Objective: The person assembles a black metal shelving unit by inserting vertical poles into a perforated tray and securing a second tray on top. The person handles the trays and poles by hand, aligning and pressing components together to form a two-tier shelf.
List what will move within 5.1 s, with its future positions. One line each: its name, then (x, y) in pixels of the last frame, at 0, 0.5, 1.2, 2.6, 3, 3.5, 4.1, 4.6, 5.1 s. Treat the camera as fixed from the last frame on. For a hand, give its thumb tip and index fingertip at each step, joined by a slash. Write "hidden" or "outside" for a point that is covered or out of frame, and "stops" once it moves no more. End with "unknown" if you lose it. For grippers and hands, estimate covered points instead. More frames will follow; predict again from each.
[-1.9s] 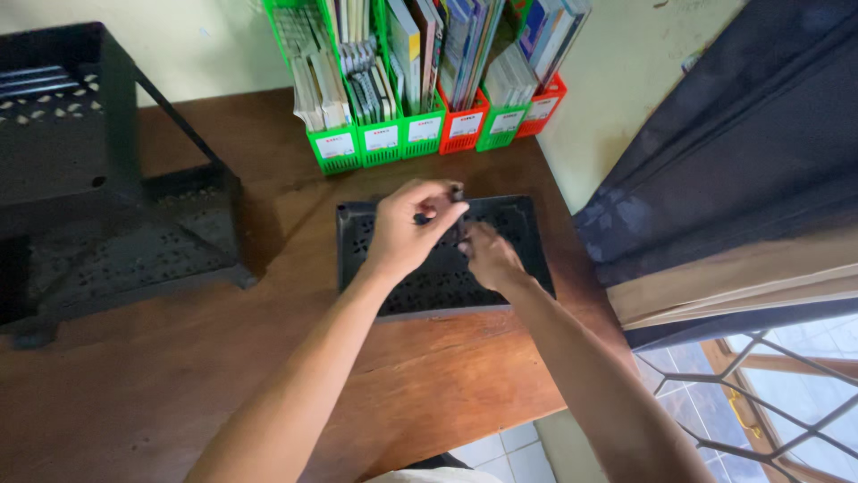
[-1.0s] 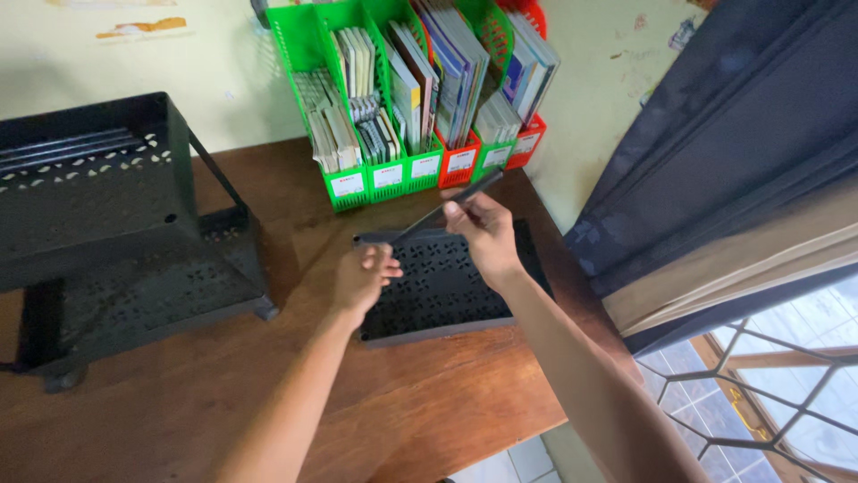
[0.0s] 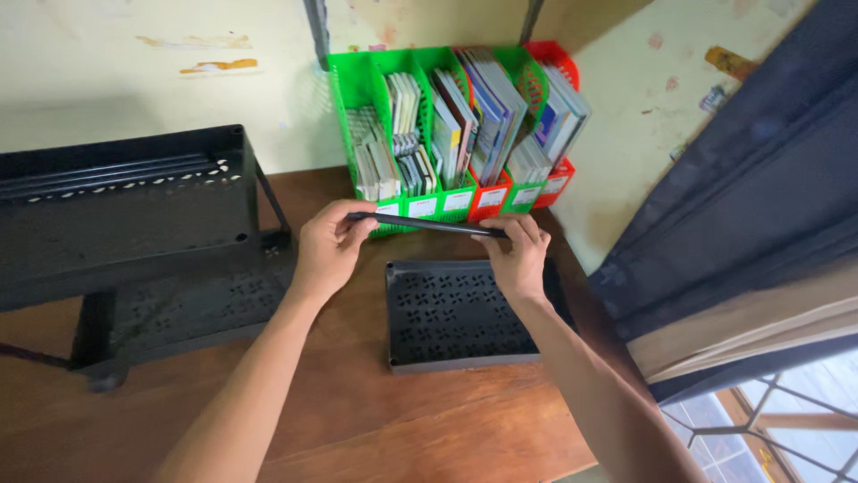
black metal pole: (429, 225) (349, 189) (134, 186) (136, 179) (110, 180) (85, 190) (91, 209) (110, 219) (98, 221)
left hand: (371, 223)/(372, 210) (260, 194)/(259, 177) outside (55, 214)/(50, 192) (11, 202)/(9, 194) (18, 221)/(12, 207) (13, 225)/(17, 213) (106, 230)/(106, 219) (96, 246)/(101, 231)
right hand: (478, 238)/(487, 226) (422, 201)/(418, 180) (224, 186)/(213, 163) (195, 177)/(200, 171) (164, 169)/(165, 162) (97, 187)/(114, 183) (115, 193)/(128, 193) (173, 208)/(178, 204) (120, 280)/(147, 256)

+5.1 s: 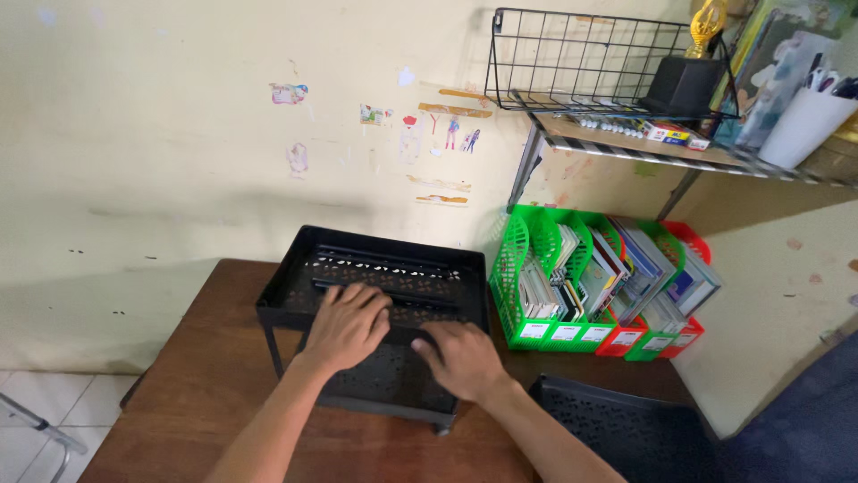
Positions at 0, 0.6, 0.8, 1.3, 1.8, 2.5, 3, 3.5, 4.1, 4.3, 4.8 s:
black two-tier wheeled shelf cart: (375, 319) (378, 301) (375, 293) (381, 302) (355, 299) (342, 302) (337, 303) (351, 305) (373, 300) (379, 290) (386, 289)
black metal pole: (386, 295) hidden hidden hidden hidden hidden hidden (341, 285) (351, 255) (416, 236) (364, 242)
left hand: (384, 313)/(380, 303) (430, 332)/(407, 299) (428, 335)/(407, 321) (340, 321)/(340, 304) (306, 321)/(301, 303) (243, 294)/(245, 279) (342, 344)/(340, 298) (365, 329)/(347, 316) (352, 322)/(324, 283) (384, 352)/(348, 304) (367, 335)/(357, 307)
right hand: (416, 343)/(425, 329) (447, 282)/(455, 258) (446, 291)/(451, 272) (435, 321)/(431, 304) (372, 338)/(377, 322) (394, 296)/(398, 271) (400, 322)/(402, 313) (391, 329)/(385, 326) (364, 305)/(377, 292) (366, 291)/(369, 290) (341, 309)/(348, 300)

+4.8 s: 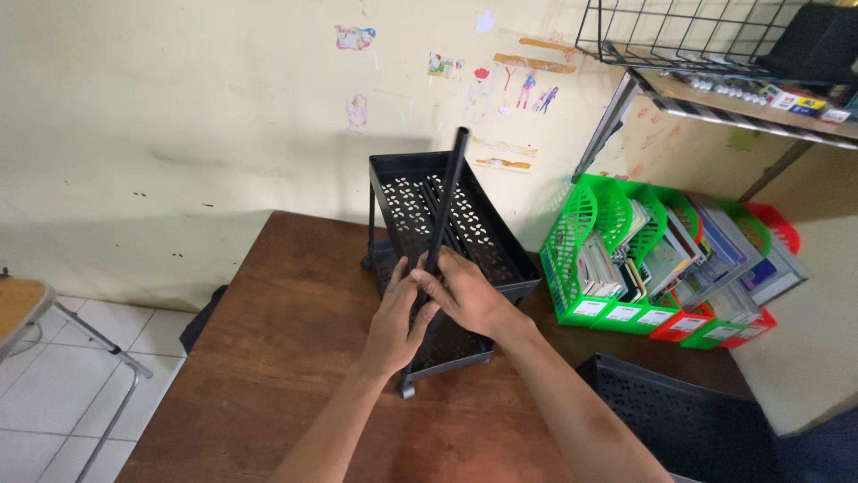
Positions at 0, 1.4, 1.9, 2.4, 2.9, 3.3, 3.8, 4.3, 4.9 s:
black metal pole: (445, 208) (439, 219) (442, 226) (449, 227) (438, 223) (443, 229) (440, 224) (448, 220) (450, 214)
left hand: (437, 305)/(427, 275) (441, 306)/(420, 270) (447, 306)/(424, 280) (452, 307)/(427, 286) (446, 305)/(430, 292) (454, 305)/(424, 303) (450, 305)/(422, 302) (450, 307)/(441, 284) (437, 302)/(438, 271)
right hand: (417, 277)/(423, 267) (412, 290)/(419, 274) (434, 210)/(428, 234) (478, 193)/(447, 241) (457, 186)/(431, 233) (465, 128)/(469, 186) (476, 147)/(453, 201) (457, 163)/(442, 206) (431, 199)/(426, 240)

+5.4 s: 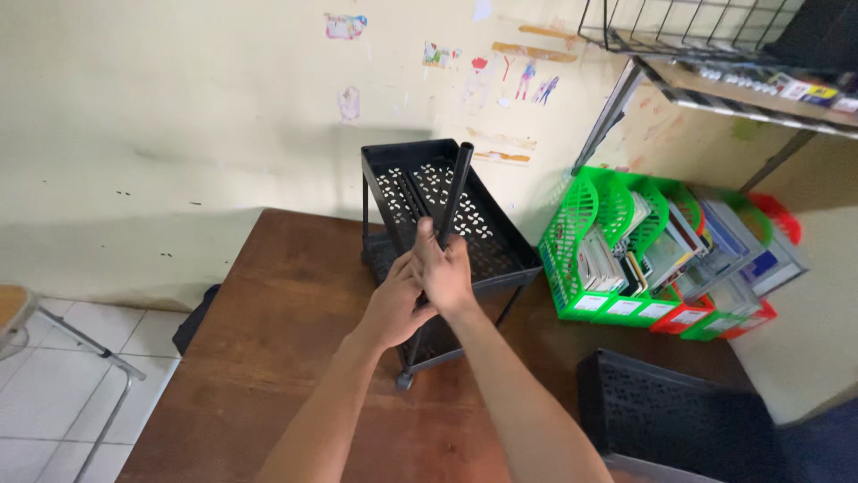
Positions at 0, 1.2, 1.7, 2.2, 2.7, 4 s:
black two-tier wheeled shelf cart: (442, 244) (433, 249) (440, 258) stops
black metal pole: (448, 217) (361, 99) stops
left hand: (441, 308)/(444, 275) (389, 285)/(358, 250) (382, 281)/(368, 248) (355, 301)/(354, 245) (360, 293)/(348, 231) (400, 288)/(392, 261)
right hand: (421, 222)/(424, 263) (435, 288)/(452, 254) (477, 261)/(488, 227) (523, 276)/(528, 259) (512, 291)/(532, 256) (478, 287)/(489, 270)

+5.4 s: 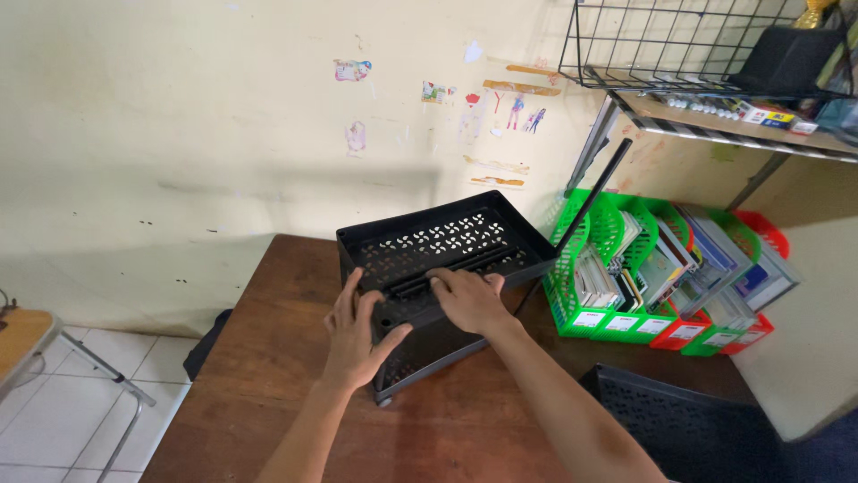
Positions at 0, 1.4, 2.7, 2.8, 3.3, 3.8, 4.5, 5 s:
black two-tier wheeled shelf cart: (440, 284) (450, 290) (438, 274) (433, 276) (443, 268) (446, 270) (442, 267) (442, 263)
black metal pole: (449, 272) (511, 235) (498, 339) (508, 321) (535, 259) (593, 236) (556, 222) (554, 221)
left hand: (404, 325)/(379, 293) (378, 307)/(369, 287) (425, 301)/(393, 280) (408, 293)/(382, 273) (446, 308)/(437, 275) (493, 318)/(490, 292) (510, 308)/(504, 297) (507, 303)/(501, 301)
right hand: (436, 282)/(431, 275) (495, 276)/(508, 253) (482, 337)/(459, 310) (491, 310)/(473, 293) (530, 250)/(510, 245) (570, 235)/(561, 250) (521, 227)/(534, 259) (524, 224)/(516, 255)

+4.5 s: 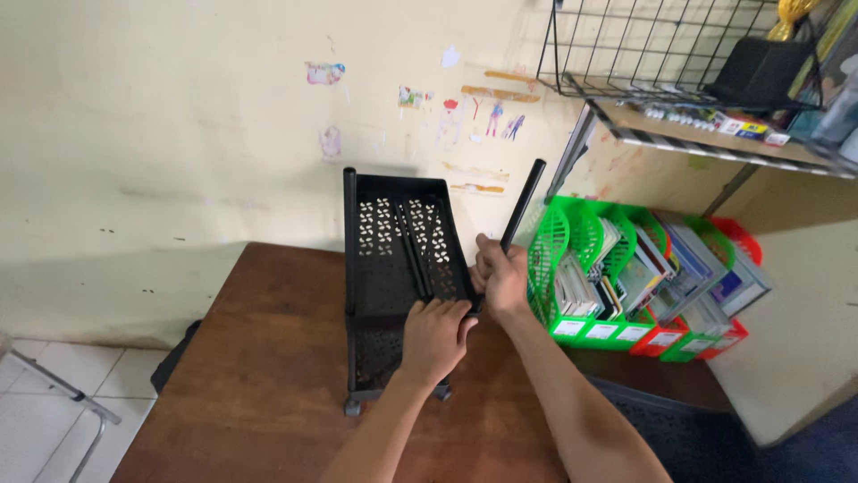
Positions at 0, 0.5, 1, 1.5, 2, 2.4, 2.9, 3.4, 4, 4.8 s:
black two-tier wheeled shelf cart: (405, 275) (406, 270) (406, 267) (411, 267) (407, 267) (413, 264) (401, 268) (386, 268) (383, 275) (387, 268)
black metal pole: (509, 233) (503, 238) (504, 244) (507, 236) (501, 236) (497, 246) (485, 248) (469, 248) (458, 255) (460, 251)
left hand: (475, 316)/(468, 304) (472, 311)/(466, 309) (466, 311)/(465, 308) (473, 313)/(469, 298) (470, 312)/(465, 299) (458, 313)/(457, 316) (456, 324)/(447, 320) (438, 326)/(432, 325) (446, 333)/(425, 327) (428, 325)/(420, 326)
right hand: (484, 233)/(498, 266) (488, 230)/(480, 261) (487, 234)/(476, 259) (480, 240)/(489, 271) (473, 246)/(493, 273) (478, 240)/(467, 265) (527, 221)/(493, 263) (478, 226)/(457, 263) (489, 181)/(460, 223) (447, 246)/(436, 281)

